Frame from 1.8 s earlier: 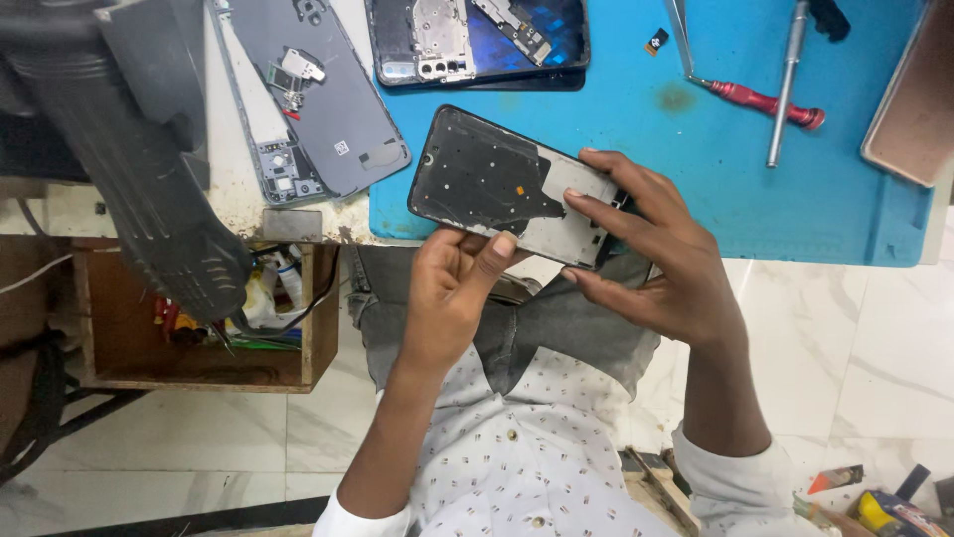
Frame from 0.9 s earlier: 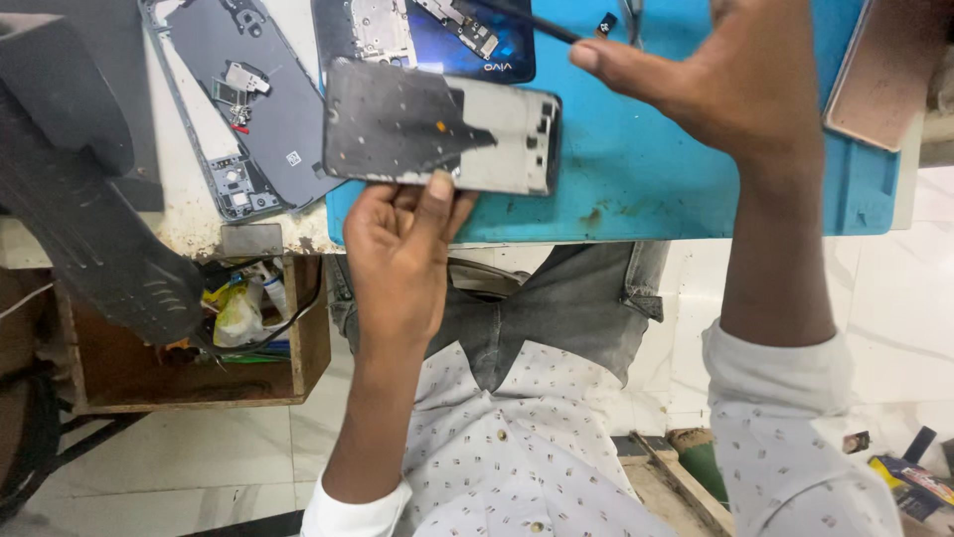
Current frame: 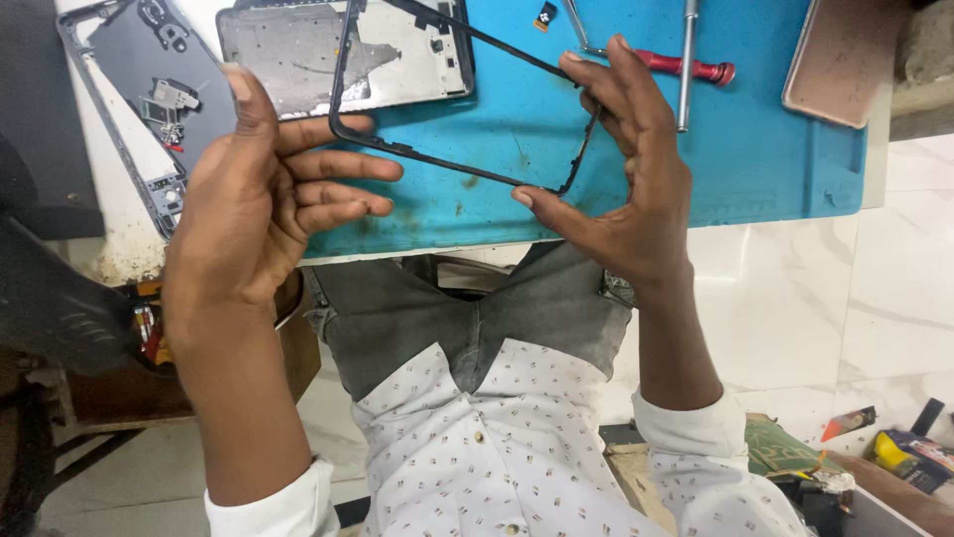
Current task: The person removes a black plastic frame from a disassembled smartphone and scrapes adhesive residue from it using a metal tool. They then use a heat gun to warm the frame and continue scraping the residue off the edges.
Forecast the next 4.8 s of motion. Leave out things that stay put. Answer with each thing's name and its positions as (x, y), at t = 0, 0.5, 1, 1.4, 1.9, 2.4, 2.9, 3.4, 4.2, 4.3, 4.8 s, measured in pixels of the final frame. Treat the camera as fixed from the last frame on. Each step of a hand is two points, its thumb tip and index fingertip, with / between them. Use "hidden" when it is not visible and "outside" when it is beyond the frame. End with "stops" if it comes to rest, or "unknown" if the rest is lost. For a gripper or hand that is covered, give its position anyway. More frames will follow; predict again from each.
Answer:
black plastic phone frame: (467, 92) (453, 189) (447, 187) (444, 194) (445, 204) (443, 206) (440, 199) stops
silver metal scalpel: (687, 57) (715, 43) (772, 112) (670, 269) (623, 307) (587, 282) (586, 269) (594, 279) (594, 258) (597, 264) (591, 252)
left hand: (234, 79)/(348, 136) (512, 284)/(501, 175) (507, 249)/(497, 165) (537, 240)/(475, 129) (508, 226)/(488, 128) (476, 198)/(489, 126) (477, 173)/(492, 121) (470, 172)/(490, 118) (470, 168)/(493, 115) (469, 167)/(495, 114) (469, 174)/(489, 122)
right hand: (517, 193)/(620, 64) (622, 119)/(672, 59) (754, 126)/(789, 103) (660, 268)/(694, 246) (574, 249)/(587, 223) (555, 243)/(564, 210) (564, 228)/(561, 193) (572, 232)/(564, 196) (565, 218)/(560, 185) (566, 219)/(559, 189) (562, 214)/(559, 178)

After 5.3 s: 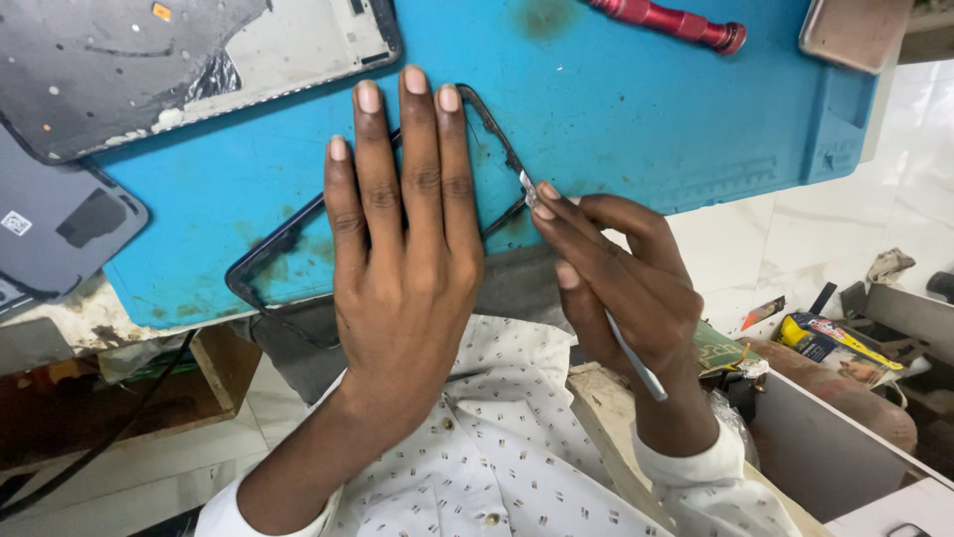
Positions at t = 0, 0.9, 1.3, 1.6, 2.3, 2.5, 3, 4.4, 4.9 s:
silver metal scalpel: (593, 288) (596, 286) (581, 251) (579, 243) (575, 240) (588, 254) (567, 229) (573, 231) (646, 284)
left hand: (410, 172)/(433, 101) (418, 166)/(435, 99) (427, 172)/(433, 97) (428, 169)/(440, 97) (431, 168)/(439, 90) (433, 166)/(437, 91) (418, 167)/(432, 94) stops
right hand: (553, 240)/(545, 198) (556, 238)/(547, 196) (549, 213)/(538, 174) (550, 207)/(535, 165) (539, 198)/(531, 150) (548, 206)/(535, 159) (535, 193)/(519, 150) (541, 192)/(528, 148) (616, 255)/(605, 209)

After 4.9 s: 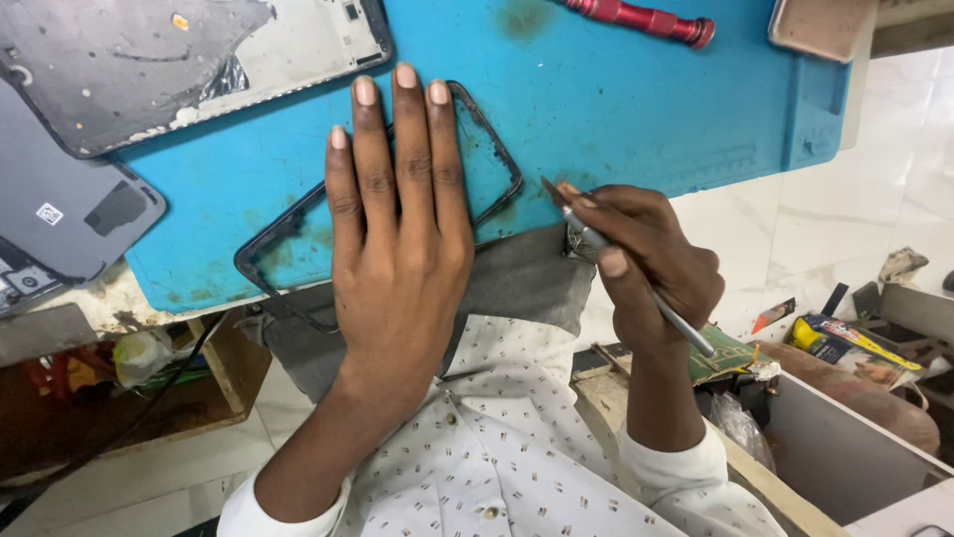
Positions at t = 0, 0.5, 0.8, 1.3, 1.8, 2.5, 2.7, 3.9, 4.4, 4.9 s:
silver metal scalpel: (626, 267) (599, 270) (605, 274) (603, 272) (588, 266) (560, 244) (547, 236) (548, 218) (553, 222) (545, 223)
left hand: (413, 168)/(424, 95) (486, 181)/(507, 139) (494, 173)/(501, 155) (508, 169)/(518, 141) (498, 272)/(505, 203) (426, 191)/(430, 109) (432, 185)/(424, 97) (428, 168)/(430, 108) (430, 168)/(431, 108) (433, 173)/(438, 110)
right hand: (597, 240)/(586, 198) (559, 239)/(551, 206) (566, 242)/(553, 213) (565, 245)/(553, 213) (555, 233)/(547, 198) (529, 195)/(511, 159) (521, 194)/(497, 155) (524, 177)/(502, 145) (527, 180)/(508, 155) (520, 180)/(503, 143)

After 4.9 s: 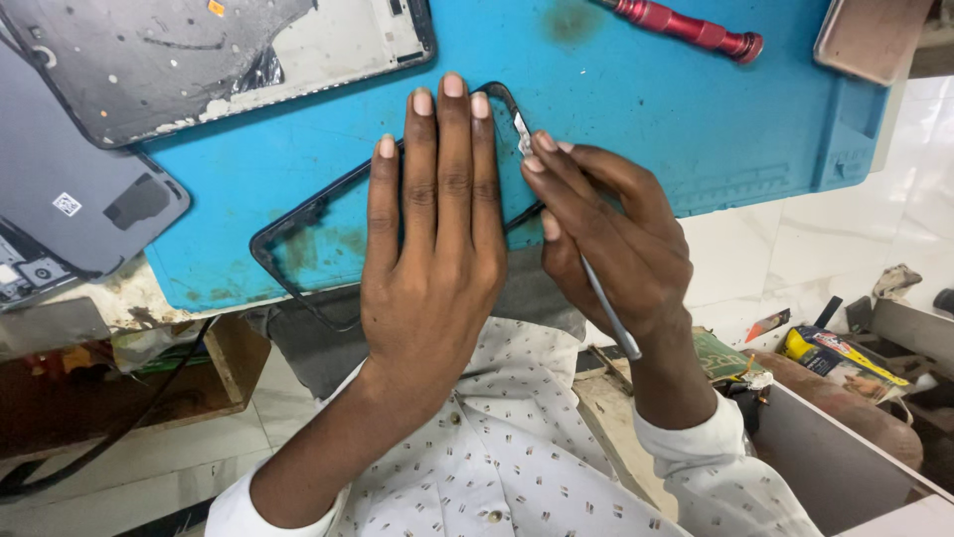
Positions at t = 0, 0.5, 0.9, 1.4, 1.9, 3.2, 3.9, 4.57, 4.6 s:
black plastic phone frame: (401, 209) (398, 208) (396, 205) (397, 206) (392, 198) (410, 181) (397, 222) (403, 230) (403, 229)
silver metal scalpel: (575, 239) (569, 229) (561, 215) (577, 242) (560, 216) (621, 173) (626, 284) (630, 315) (631, 315)
left hand: (457, 178)/(468, 114) (455, 172)/(466, 115) (448, 172)/(464, 112) (452, 172)/(468, 112) (448, 175)/(462, 112) (508, 108)/(520, 98) (551, 272)/(481, 129) (506, 240)/(485, 145) (489, 232)/(484, 142)
right hand: (551, 192)/(538, 154) (544, 187)/(533, 148) (535, 176)/(526, 133) (540, 185)/(527, 145) (537, 182)/(523, 139) (523, 191)/(598, 131) (595, 258)/(607, 223) (589, 292)/(613, 265) (590, 296)/(615, 269)

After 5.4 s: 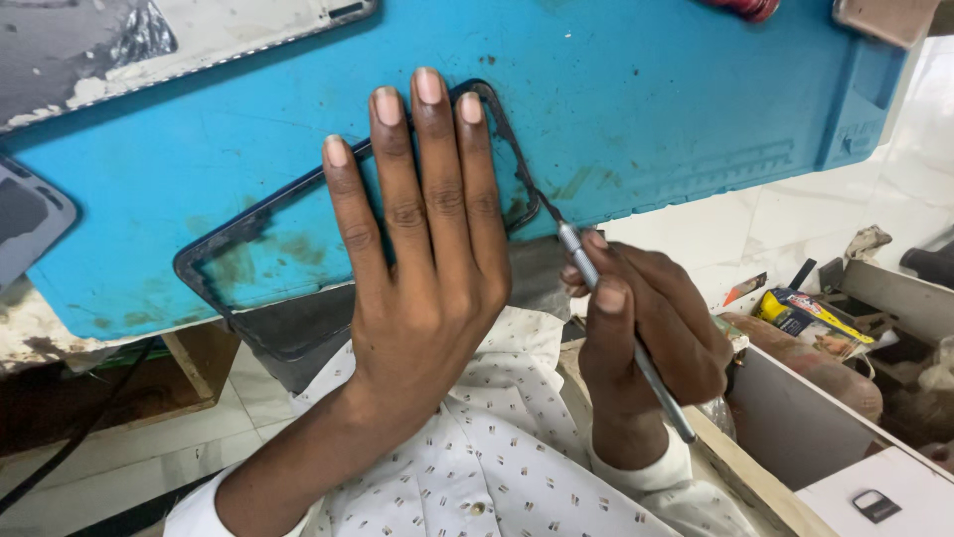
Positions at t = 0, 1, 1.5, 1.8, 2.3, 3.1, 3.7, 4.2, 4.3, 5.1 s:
black plastic phone frame: (361, 225) (365, 223) (353, 234) (327, 262) stops
silver metal scalpel: (616, 313) (591, 244) (583, 264) (569, 314) (563, 306) (570, 263) (576, 286) (561, 298) (560, 291) (552, 289)
left hand: (443, 176)/(462, 104) (434, 179)/(450, 103) (437, 217)/(453, 129) (420, 259)/(438, 168) (407, 228)/(433, 147) (403, 223)/(429, 151) (413, 229)/(435, 155) (406, 231)/(432, 157) stops
right hand: (617, 269)/(599, 240) (571, 176)/(568, 152) (546, 220)/(549, 181) (535, 276)/(532, 237) (533, 264)/(527, 230) (526, 234)/(523, 203) (537, 256)/(534, 224) (529, 250)/(514, 228) stops

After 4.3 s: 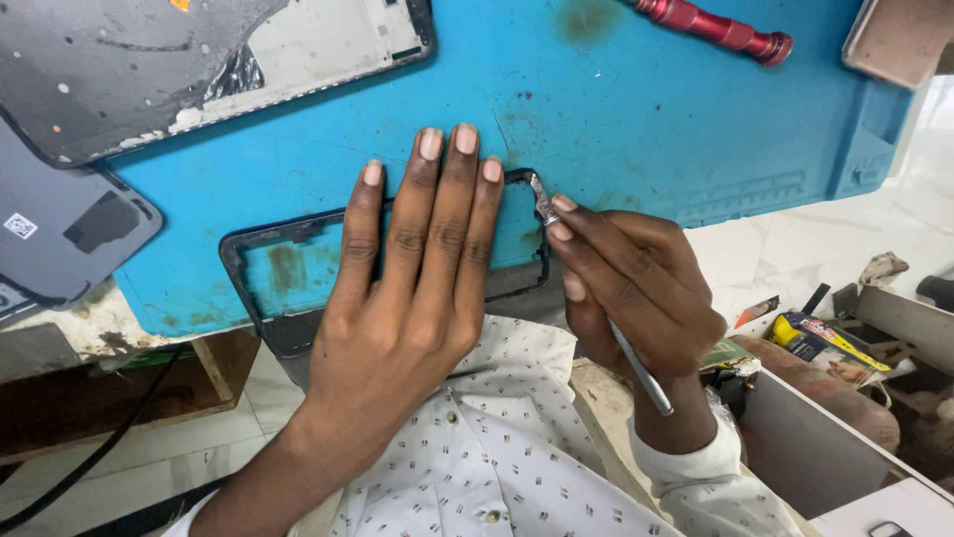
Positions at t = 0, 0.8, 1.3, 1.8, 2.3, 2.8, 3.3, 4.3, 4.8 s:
black plastic phone frame: (388, 260) (383, 258) (382, 261) (385, 261) (393, 250) (407, 251) (403, 248) (397, 224) (456, 459)
silver metal scalpel: (599, 295) (592, 294) (602, 295) (596, 286) (705, 239) (661, 205) (639, 197) (679, 262) (789, 368)
left hand: (454, 236)/(484, 170) (451, 237)/(481, 168) (449, 236)/(477, 170) (451, 234)/(479, 168) (532, 340)/(487, 162) (518, 216)/(540, 161) (506, 203)/(521, 169) (468, 304)/(437, 186) (448, 439)/(400, 382)
right hand: (572, 252)/(560, 228) (567, 256)/(559, 229) (569, 253)/(558, 228) (565, 247)/(558, 217) (690, 230)/(669, 178) (545, 205)/(641, 180) (554, 191)/(615, 176) (663, 249)/(667, 196) (789, 370)/(808, 324)

